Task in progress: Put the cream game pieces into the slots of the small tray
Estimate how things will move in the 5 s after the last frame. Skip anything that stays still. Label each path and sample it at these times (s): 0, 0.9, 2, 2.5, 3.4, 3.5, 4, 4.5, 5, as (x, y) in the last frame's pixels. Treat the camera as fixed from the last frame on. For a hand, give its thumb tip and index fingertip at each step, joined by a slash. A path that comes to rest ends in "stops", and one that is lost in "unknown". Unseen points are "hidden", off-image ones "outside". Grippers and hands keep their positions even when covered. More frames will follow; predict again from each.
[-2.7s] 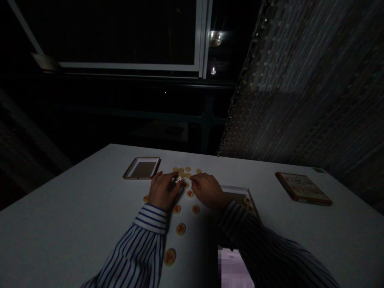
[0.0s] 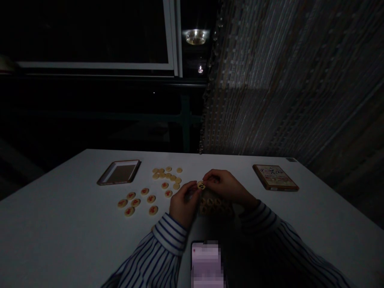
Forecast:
cream game piece with black character: (201, 186) (199, 185) (200, 185) (198, 185) (213, 186) (214, 187) (216, 190) (216, 192) (216, 195)
left hand: (200, 190)/(198, 183) (201, 190)/(198, 183) (197, 188)/(197, 183) (195, 186)/(195, 183) (197, 193)/(200, 189) (197, 195)/(200, 190) stops
right hand: (205, 183)/(203, 182) (202, 185)/(201, 184) (202, 184)/(199, 181) (199, 190)/(195, 182) (214, 188)/(212, 184) (216, 189)/(214, 186) (219, 192)/(218, 191) (218, 192)/(217, 190) (219, 192)/(216, 193)

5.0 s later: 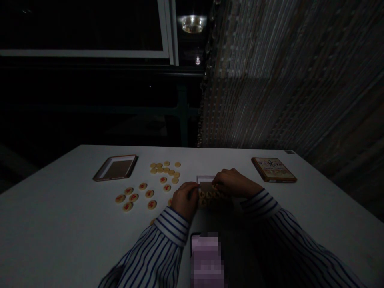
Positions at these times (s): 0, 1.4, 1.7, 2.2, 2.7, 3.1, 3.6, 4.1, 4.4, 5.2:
left hand: (195, 190)/(199, 186) (195, 190)/(200, 186) (196, 190)/(200, 186) (195, 190)/(199, 186) (193, 186)/(195, 183) (185, 184)/(185, 180) (171, 172)/(170, 168) (137, 161)/(139, 160) (150, 169)/(152, 166) (161, 179)/(164, 175)
right hand: (218, 185)/(215, 187) (223, 183)/(219, 184) (222, 184)/(220, 186) (219, 176)/(217, 177) (219, 174)/(214, 172) (219, 173)/(214, 172) (220, 174)/(214, 173) (195, 170)/(192, 168) (181, 177)/(180, 176) (173, 187)/(176, 182)

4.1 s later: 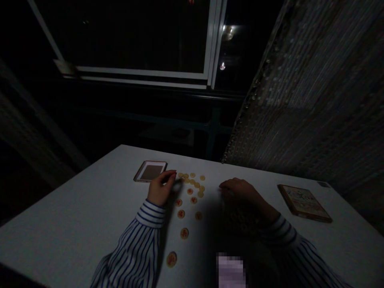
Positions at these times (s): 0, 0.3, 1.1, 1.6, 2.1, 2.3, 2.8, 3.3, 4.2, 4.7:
cream game piece with dark character: (200, 194) hidden hidden (196, 190) (196, 189) (194, 189) (186, 186) (175, 182) (179, 192) (179, 190)
left hand: (176, 175)/(176, 173) (183, 183)/(184, 179) (190, 192)/(193, 189) (191, 194)/(194, 189) (194, 195)/(195, 187) (195, 195)/(196, 189) (187, 190)/(187, 184) (175, 185)/(175, 180) (181, 191)/(179, 188) (171, 187)/(172, 180)
right hand: (224, 191)/(220, 188) (208, 194)/(206, 191) (200, 202)/(201, 196) (200, 191)/(198, 191) (199, 188)/(196, 192) (198, 189)/(196, 192) (198, 189)/(196, 191) (199, 186)/(197, 188) (194, 181)/(193, 181) (181, 182)/(181, 182)

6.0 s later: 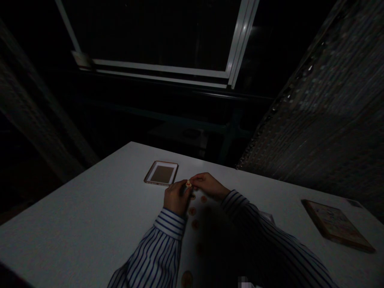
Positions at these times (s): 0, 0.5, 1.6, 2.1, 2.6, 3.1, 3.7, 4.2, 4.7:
cream game piece with red character: (188, 183) (185, 189) stops
cream game piece with red character: (187, 279) (187, 279) (187, 279) (187, 279) (186, 279) (184, 234) (179, 226) (176, 219) (176, 219)
left hand: (190, 187)/(188, 181) (186, 189)/(184, 186) (190, 193)/(186, 190) (193, 239)/(192, 225) outside/(192, 266) (184, 237)/(187, 228) (199, 215)/(199, 203) (206, 196)/(208, 191) (212, 201)/(212, 192)
right hand: (190, 183)/(187, 185) (200, 181)/(197, 182) (229, 187)/(224, 187) (228, 194)/(221, 193) (227, 198)/(221, 195) (228, 198)/(222, 195) (226, 196)/(221, 192) (217, 199)/(216, 194) (217, 193)/(215, 193)

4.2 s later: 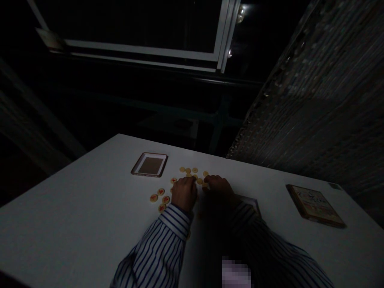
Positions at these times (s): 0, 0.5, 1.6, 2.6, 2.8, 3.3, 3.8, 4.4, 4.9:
cream game piece with black character: (188, 176) (188, 176) hidden hidden hidden (192, 171) (193, 171) (198, 167) (215, 177)
left hand: (193, 185)/(196, 180) (200, 190)/(200, 181) (191, 182)/(190, 175) (191, 178)/(189, 178) (191, 177)/(190, 178) (190, 170)/(193, 172) (192, 169)/(194, 172) (199, 168)/(199, 165) (217, 180)/(215, 174)
right hand: (205, 188)/(205, 183) (204, 181)/(203, 182) (207, 186)/(206, 184) (207, 170)/(205, 166) (202, 167)/(200, 164) (201, 169)/(196, 166) (197, 170)/(193, 168) (205, 167)/(200, 166) (230, 179)/(223, 175)

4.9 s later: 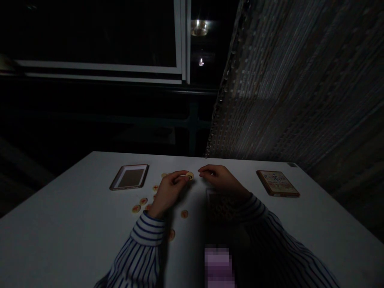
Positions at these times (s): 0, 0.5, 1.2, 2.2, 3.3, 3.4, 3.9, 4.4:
cream game piece with black character: (190, 175) (209, 186) (211, 189) (210, 191) (210, 191) (210, 191) (209, 191) hidden
left hand: (190, 177)/(190, 172) (208, 188)/(209, 184) (208, 192)/(208, 187) (208, 194)/(209, 192) (207, 194)/(208, 192) (207, 194)/(207, 192) (207, 194)/(207, 193) (207, 197)/(207, 194)
right hand: (202, 174)/(197, 172) (213, 186)/(209, 183) (217, 188)/(212, 188) (216, 193)/(211, 192) (217, 192)/(211, 188) (217, 192)/(210, 186) (211, 195)/(208, 191) (219, 194)/(216, 191)

